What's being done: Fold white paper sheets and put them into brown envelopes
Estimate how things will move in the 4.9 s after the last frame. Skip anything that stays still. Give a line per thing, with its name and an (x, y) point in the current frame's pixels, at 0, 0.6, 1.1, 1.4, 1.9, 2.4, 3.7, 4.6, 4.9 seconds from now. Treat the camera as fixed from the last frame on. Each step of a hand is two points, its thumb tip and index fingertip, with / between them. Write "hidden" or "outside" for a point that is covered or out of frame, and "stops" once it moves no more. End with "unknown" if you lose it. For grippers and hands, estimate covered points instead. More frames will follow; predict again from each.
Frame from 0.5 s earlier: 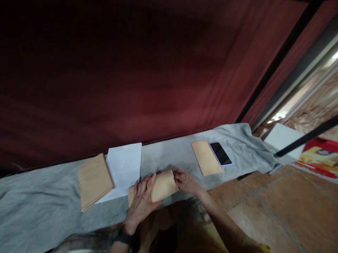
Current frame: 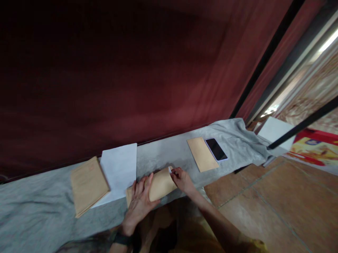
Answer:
brown envelope: (155, 187) (158, 185) (155, 174) (152, 174) (154, 173) (159, 167) (166, 167) (167, 163) (166, 163)
left hand: (155, 197)/(152, 175) (157, 195)/(155, 174) (151, 197)/(148, 191) (165, 187)/(162, 185) (168, 187)/(164, 185) (166, 183)/(161, 178) (173, 157)/(173, 149) (175, 184)/(176, 171) (170, 185)/(174, 178)
right hand: (172, 176)/(170, 175) (172, 175)/(171, 177) (173, 172)/(172, 174) (173, 174)/(172, 175) (174, 175)/(173, 174) (176, 175)/(174, 174) (176, 178)/(171, 172) (179, 179)/(174, 176) (174, 171)/(170, 166)

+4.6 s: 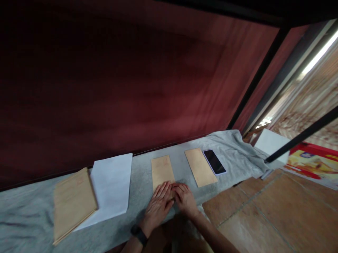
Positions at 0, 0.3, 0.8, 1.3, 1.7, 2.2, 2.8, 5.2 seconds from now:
left hand: (171, 201)/(173, 186) (166, 202)/(171, 194) (166, 202)/(170, 194) (166, 201)/(170, 193) (161, 199)/(169, 190) (172, 179)/(172, 169) (168, 179)/(168, 169) (168, 193)/(162, 185)
right hand: (176, 195)/(171, 192) (171, 186)/(166, 180) (167, 172)/(166, 163) (176, 199)/(170, 192) (176, 196)/(169, 192) (167, 210)/(164, 196) (170, 208)/(164, 195) (174, 191)/(168, 197)

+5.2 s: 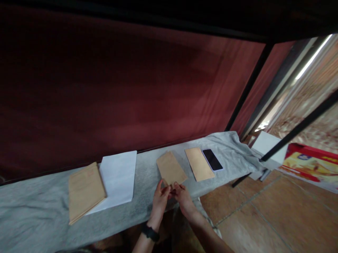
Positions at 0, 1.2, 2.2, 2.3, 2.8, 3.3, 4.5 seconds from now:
left hand: (170, 184)/(164, 179) (175, 169)/(175, 160) (179, 181)/(180, 171) (180, 184)/(181, 173) (182, 207)/(183, 187) (182, 211)/(182, 189) (175, 198)/(172, 183)
right hand: (174, 181)/(169, 187) (174, 200)/(173, 186) (179, 198)/(174, 188) (182, 198)/(175, 190) (183, 186)/(178, 179) (171, 170)/(173, 161) (178, 186)/(179, 174)

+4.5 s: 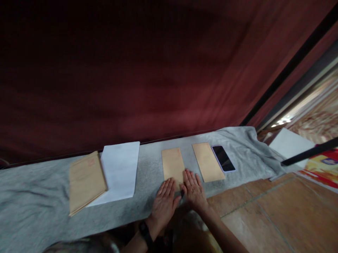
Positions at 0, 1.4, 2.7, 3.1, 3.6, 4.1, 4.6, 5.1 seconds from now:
left hand: (179, 198)/(176, 182) (173, 180)/(172, 168) (177, 204)/(180, 188) (177, 204)/(180, 188) (174, 206)/(176, 190) (181, 180)/(179, 167) (186, 164)/(182, 153) (187, 175)/(185, 162)
right hand: (183, 185)/(184, 172) (183, 185)/(184, 172) (171, 167)/(175, 158) (178, 172)/(181, 162) (179, 199)/(181, 185) stops

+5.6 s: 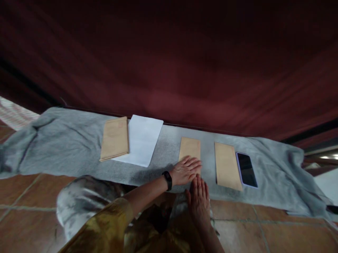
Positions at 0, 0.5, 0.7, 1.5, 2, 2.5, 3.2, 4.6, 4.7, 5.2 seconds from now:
brown envelope: (189, 157) (188, 159) (188, 158) (190, 156) (190, 157) (191, 158) (191, 158) (189, 146) (182, 151) (187, 157)
left hand: (196, 176)/(202, 168) (189, 195)/(197, 178) (185, 201)/(194, 182) (176, 191)/(184, 180) (178, 189)/(186, 180) (177, 189)/(185, 180) (187, 192)/(190, 176) (188, 168)/(189, 170) (186, 168)/(185, 169) (188, 178)/(189, 185)
right hand: (187, 192)/(194, 178) (189, 194)/(194, 180) (191, 194)/(195, 180) (185, 174)/(186, 166) (193, 165)/(201, 157) (185, 187)/(191, 175) (190, 192)/(194, 180) (204, 182)/(202, 173) (202, 180)/(196, 173) (198, 177)/(195, 180)

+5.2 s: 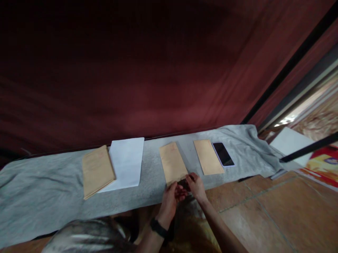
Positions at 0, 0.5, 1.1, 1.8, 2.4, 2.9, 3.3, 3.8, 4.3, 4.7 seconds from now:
brown envelope: (173, 162) (173, 163) (173, 163) (172, 164) (173, 162) (174, 161) (182, 162) (178, 162) (178, 164) (179, 165)
left hand: (177, 180)/(181, 186) (183, 193)/(183, 178) (174, 191)/(173, 177) (182, 159)/(178, 150) (169, 180)/(165, 171) (176, 176)/(174, 169) (180, 177)/(171, 169) (173, 180)/(169, 169) (184, 162)/(182, 153) (189, 158)/(186, 148)
right hand: (186, 175)/(185, 180) (186, 179)/(183, 179) (181, 189)/(180, 176) (179, 189)/(179, 176) (179, 189)/(180, 176) (182, 182)/(180, 171) (188, 173)/(184, 177) (188, 186)/(184, 177) (184, 188)/(184, 175) (185, 188)/(184, 175)

